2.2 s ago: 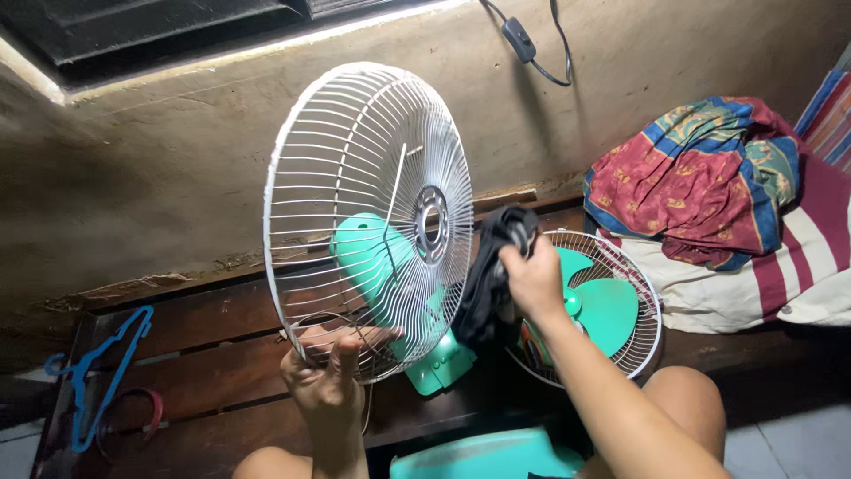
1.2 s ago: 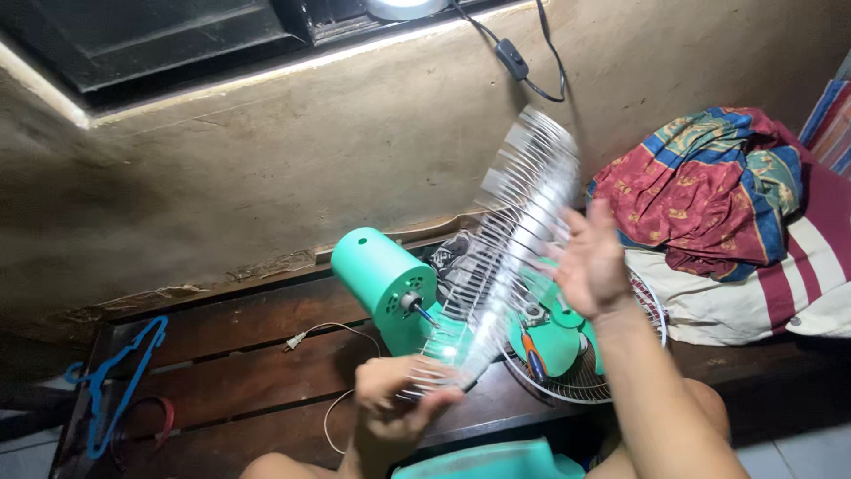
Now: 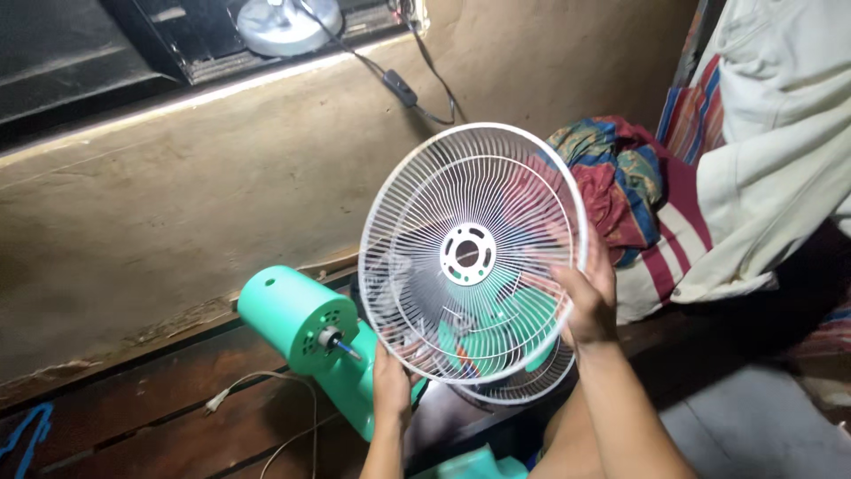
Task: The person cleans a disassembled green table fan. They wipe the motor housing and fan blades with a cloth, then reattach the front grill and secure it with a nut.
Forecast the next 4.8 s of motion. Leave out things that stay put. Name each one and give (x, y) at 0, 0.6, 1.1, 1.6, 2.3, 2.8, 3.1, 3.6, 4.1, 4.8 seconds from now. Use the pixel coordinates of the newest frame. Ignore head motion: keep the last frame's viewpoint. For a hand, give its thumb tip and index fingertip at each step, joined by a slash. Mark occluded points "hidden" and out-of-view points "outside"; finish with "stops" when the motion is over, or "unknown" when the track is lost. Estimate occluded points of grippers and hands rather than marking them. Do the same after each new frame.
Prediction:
white wire rear fan grill: (471, 253) (401, 285) (348, 330) (375, 349) (385, 349) (379, 373) (371, 377) (363, 364) (347, 348) (344, 343)
left hand: (393, 344)/(391, 327) (285, 354)/(299, 310) (244, 395)/(246, 345) (321, 373)/(300, 305) (332, 409)/(286, 357) (286, 390)/(281, 346) (280, 395)/(274, 351) (284, 381)/(271, 344) (274, 360)/(263, 325) (275, 348)/(262, 315)
right hand: (559, 272)/(573, 216) (518, 297)/(513, 246) (394, 339)/(390, 312) (366, 362)/(371, 358) (381, 335)/(379, 354) (388, 344)/(400, 331) (385, 344)/(399, 326) (380, 328)/(390, 318) (362, 312)/(371, 307) (362, 310)/(371, 305)

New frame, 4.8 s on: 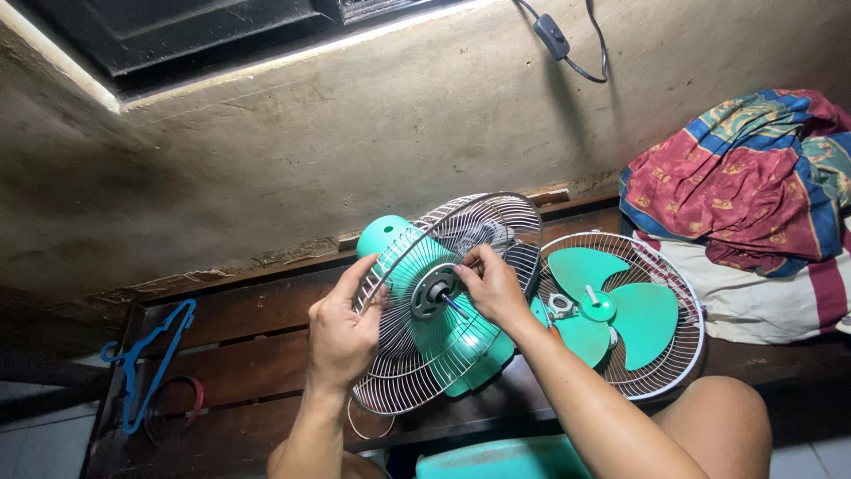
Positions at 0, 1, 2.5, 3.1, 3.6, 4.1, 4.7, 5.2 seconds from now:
left hand: (383, 290)/(375, 255) (394, 279)/(387, 236) (390, 286)/(377, 236) (383, 282)/(370, 242) (311, 379)/(301, 359) (585, 394)/(585, 370) (558, 379)/(550, 354) (551, 377)/(546, 361)
right hand: (458, 269)/(467, 266) (435, 320)/(462, 267) (432, 315)/(461, 262) (432, 314)/(461, 261) (454, 332)/(479, 284) (573, 315)/(578, 301) (554, 305)/(559, 304) (549, 313)/(554, 315)

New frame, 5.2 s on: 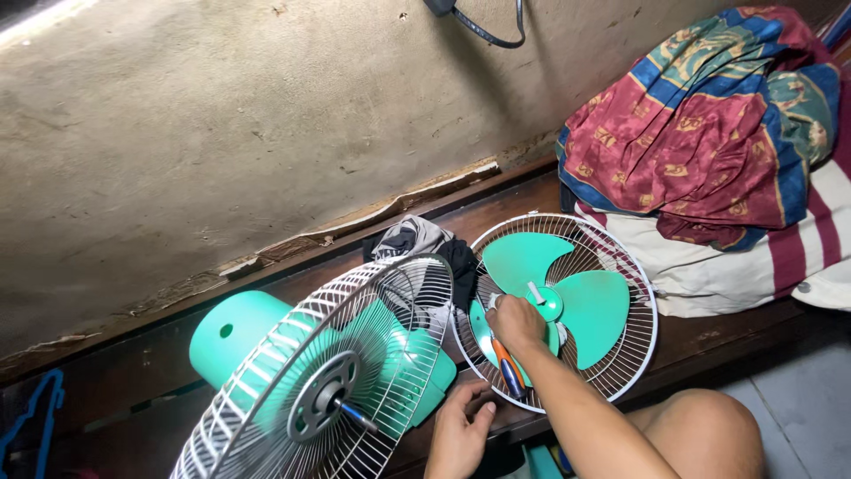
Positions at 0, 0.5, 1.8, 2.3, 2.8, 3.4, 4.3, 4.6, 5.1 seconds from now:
black and grey cloth: (425, 262) (425, 262) (438, 265) (422, 291) (417, 359) (431, 448) (403, 437) (403, 435) (433, 440)
white plastic ring nut: (493, 303) (491, 361) (469, 432) (457, 432) (432, 446) (420, 455) (419, 422) (425, 416) (419, 412)
left hand: (492, 404)/(486, 383) (492, 383)/(460, 350) (466, 434)/(464, 422) (454, 439)/(450, 427) (440, 458)/(438, 443) (390, 445)/(412, 436) (389, 406)/(431, 385) (398, 404)/(415, 374) (385, 400)/(420, 379)
right hand: (491, 314)/(497, 313) (504, 347)/(511, 355) (461, 290)/(464, 264) (461, 325)/(463, 318) (460, 386)/(457, 379) (463, 424)/(457, 423) (425, 443)/(414, 421) (424, 438)/(416, 423) (456, 400)/(447, 389)

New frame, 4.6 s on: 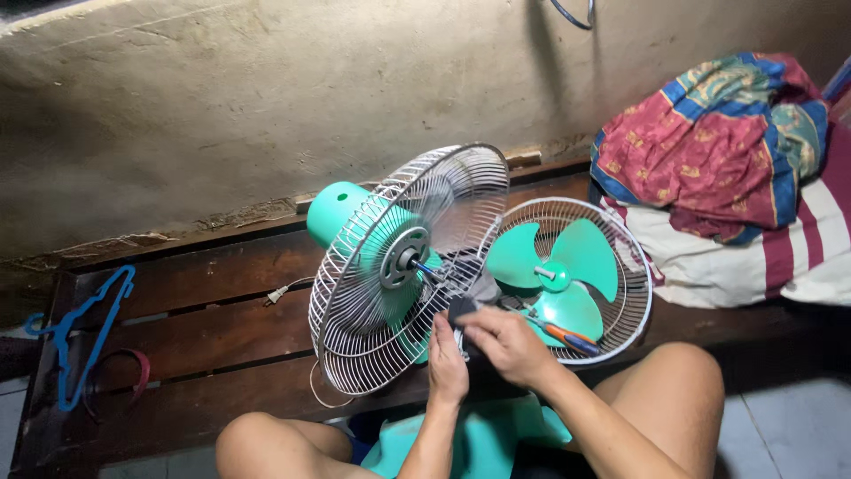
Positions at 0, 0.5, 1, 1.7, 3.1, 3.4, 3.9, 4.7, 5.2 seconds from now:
black and grey cloth: (468, 303) (488, 319) (474, 303) (477, 303) (473, 309) (470, 309) (464, 310) (483, 315) (478, 317)
white plastic ring nut: (459, 339) (460, 326) (471, 331) (456, 317) (473, 336) (464, 339) (459, 337) (451, 333) (448, 329)
left hand: (440, 322)/(451, 308) (434, 310)/(463, 299) (454, 309)/(470, 309) (447, 305)/(458, 302) (459, 323)/(474, 335) (445, 317)/(473, 330) (436, 311)/(468, 320) (448, 320)/(460, 321) (424, 313)/(458, 314)
right hand: (469, 335)/(462, 325) (496, 314)/(487, 308) (477, 315)/(477, 310) (474, 323)/(476, 317) (480, 317)/(468, 311) (471, 329)/(459, 314) (468, 354)/(451, 332) (492, 316)/(490, 319) (476, 331)/(465, 325)

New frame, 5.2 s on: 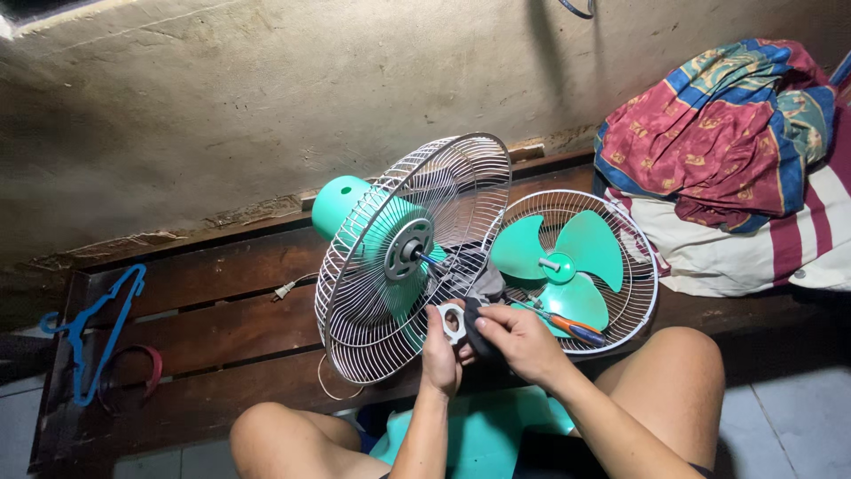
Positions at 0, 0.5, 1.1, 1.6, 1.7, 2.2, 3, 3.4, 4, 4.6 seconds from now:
white plastic ring nut: (452, 322) (462, 320) (474, 317) (467, 319) (467, 319) (468, 320) (461, 319) (457, 318) (460, 316) (456, 311)
left hand: (427, 307)/(462, 307) (448, 301)/(466, 304) (463, 295)/(475, 302) (451, 293)/(472, 315) (454, 294)/(467, 299) (448, 294)/(468, 307) (443, 304)/(469, 312) (441, 299)/(465, 312) (441, 299)/(463, 307) (435, 294)/(460, 297)
right hand: (479, 323)/(468, 317) (485, 340)/(467, 319) (499, 326)/(486, 313) (487, 333)/(471, 315) (479, 330)/(468, 321) (479, 316)/(479, 308) (469, 334)/(455, 317) (482, 309)/(473, 300) (470, 331)/(464, 324) (472, 323)/(465, 316)

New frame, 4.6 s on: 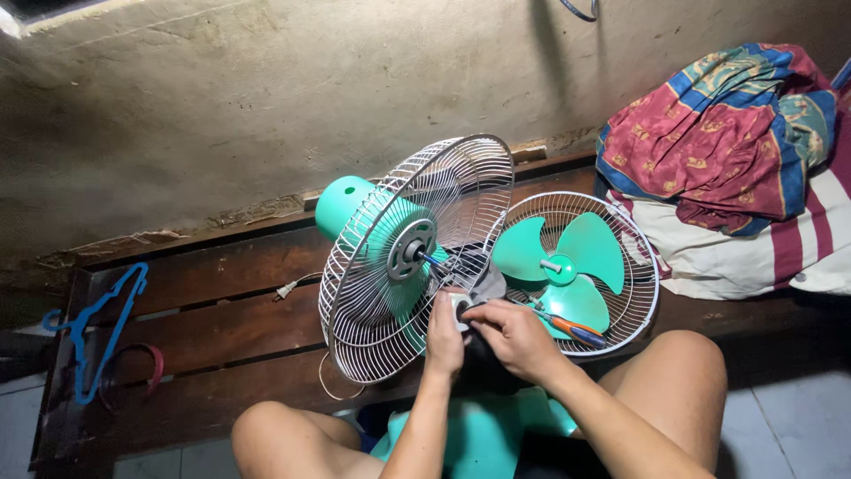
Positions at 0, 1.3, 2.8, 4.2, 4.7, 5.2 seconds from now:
black and grey cloth: (481, 306) (482, 326) (491, 301) stops
white plastic ring nut: (460, 311) hidden (457, 315) (418, 256) (416, 255) (413, 251)
left hand: (439, 295)/(464, 297) (461, 301)/(472, 294) (448, 304)/(463, 294) (390, 334)/(396, 307) (402, 328)/(404, 304) (403, 331)/(406, 307)
right hand: (477, 324)/(470, 316) (474, 311)/(466, 298) (460, 351)/(465, 294) (416, 281)/(431, 237) (413, 280)/(429, 237) (403, 277)/(433, 233)

